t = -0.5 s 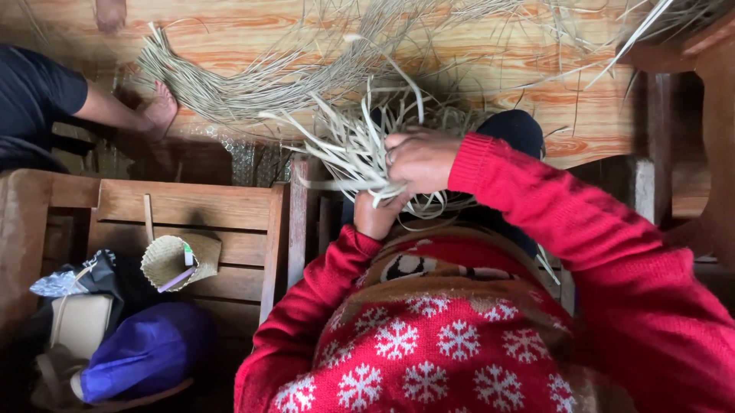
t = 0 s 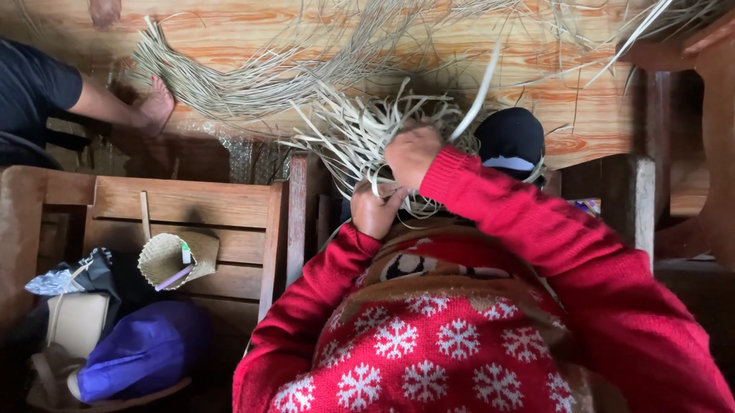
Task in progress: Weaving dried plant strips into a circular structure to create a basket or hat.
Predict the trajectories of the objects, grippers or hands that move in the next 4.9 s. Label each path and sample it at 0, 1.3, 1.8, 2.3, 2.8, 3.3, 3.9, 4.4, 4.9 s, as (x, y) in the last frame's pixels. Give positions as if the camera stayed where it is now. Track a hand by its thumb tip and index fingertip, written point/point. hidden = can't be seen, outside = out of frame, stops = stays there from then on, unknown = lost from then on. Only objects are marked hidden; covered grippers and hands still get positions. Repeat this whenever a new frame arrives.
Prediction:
partly woven bundle of pale dried plant strips: (373, 149) (395, 156) (396, 151) (396, 154) (396, 153) (395, 151) (395, 151) (399, 150) (406, 153)
left hand: (408, 191)/(398, 186) (404, 190)/(406, 176) (404, 184)/(405, 173) (396, 174)/(396, 168) (404, 178)/(405, 171) (411, 177)/(413, 172) (414, 185)/(412, 182) (415, 184)/(409, 175) (415, 179)/(414, 175)
right hand: (401, 171)/(409, 170) (410, 209)/(437, 203) (421, 193)/(433, 188) (408, 186)/(428, 188) (406, 194)/(419, 204) (408, 174)/(426, 181) (418, 174)/(420, 164) (412, 181)/(419, 167) (432, 177)/(435, 163)

